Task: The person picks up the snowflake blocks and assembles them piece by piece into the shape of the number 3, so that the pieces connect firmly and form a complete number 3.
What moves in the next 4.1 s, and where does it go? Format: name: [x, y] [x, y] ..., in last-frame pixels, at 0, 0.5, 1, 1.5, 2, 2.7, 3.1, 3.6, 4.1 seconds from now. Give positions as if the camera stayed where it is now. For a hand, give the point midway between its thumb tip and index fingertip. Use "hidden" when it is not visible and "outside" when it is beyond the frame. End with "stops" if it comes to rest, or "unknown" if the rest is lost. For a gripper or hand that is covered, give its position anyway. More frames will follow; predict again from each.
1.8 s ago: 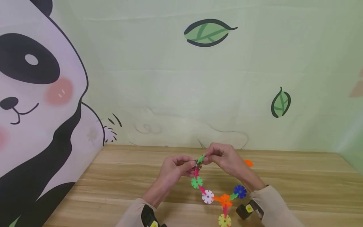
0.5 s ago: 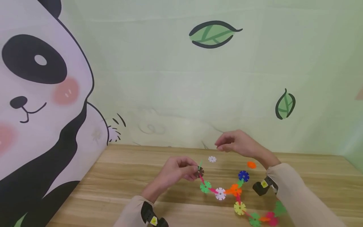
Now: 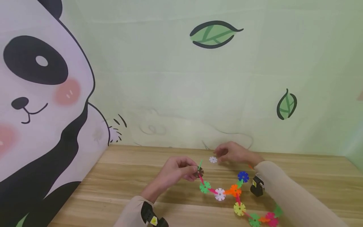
white snowflake block: [213, 160] [213, 161] [207, 167] [212, 160] [210, 150] [205, 154] [204, 156] [203, 158] [202, 163]
right hand: [211, 154] [211, 157] [203, 162] [208, 155] [207, 145] [203, 150] [202, 152] [202, 154] [200, 157]

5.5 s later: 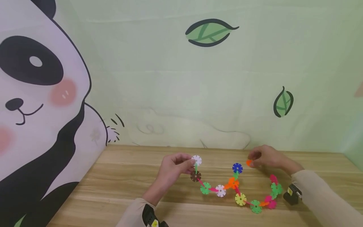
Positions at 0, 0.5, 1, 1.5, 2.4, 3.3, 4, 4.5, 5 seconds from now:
multicolored snowflake block chain: [233, 183] [233, 184] [233, 184] [233, 185] [236, 189] [229, 186] [219, 176] [217, 174] [214, 168]
white snowflake block: [196, 161] [197, 161] [197, 161] [198, 162] [198, 164] [192, 161] [184, 155] stops
orange snowflake block: [250, 163] [250, 159] [219, 147] [204, 154] [203, 159] [198, 156] [189, 151] [189, 151] [190, 154]
left hand: [192, 157] [192, 157] [192, 156] [192, 157] [194, 159] [188, 156] [180, 151] [180, 151] [180, 154]
right hand: [242, 158] [242, 154] [216, 144] [203, 150] [202, 155] [215, 145] [250, 165] [248, 164] [247, 158]

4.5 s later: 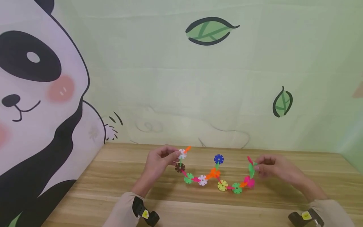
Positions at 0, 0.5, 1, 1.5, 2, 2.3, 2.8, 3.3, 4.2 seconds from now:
white snowflake block: [182, 154] [182, 156] [181, 163] [179, 171] [181, 177] [180, 177] [182, 175] [182, 170] [191, 153]
orange snowflake block: [188, 149] [188, 153] [186, 165] [183, 176] [185, 182] [185, 182] [185, 183] [184, 175] [189, 158]
left hand: [178, 150] [179, 153] [178, 159] [176, 166] [176, 170] [174, 167] [181, 173] [182, 173] [185, 156]
right hand: [246, 164] [246, 158] [247, 168] [249, 178] [249, 184] [248, 181] [230, 157] [228, 163] [225, 183]

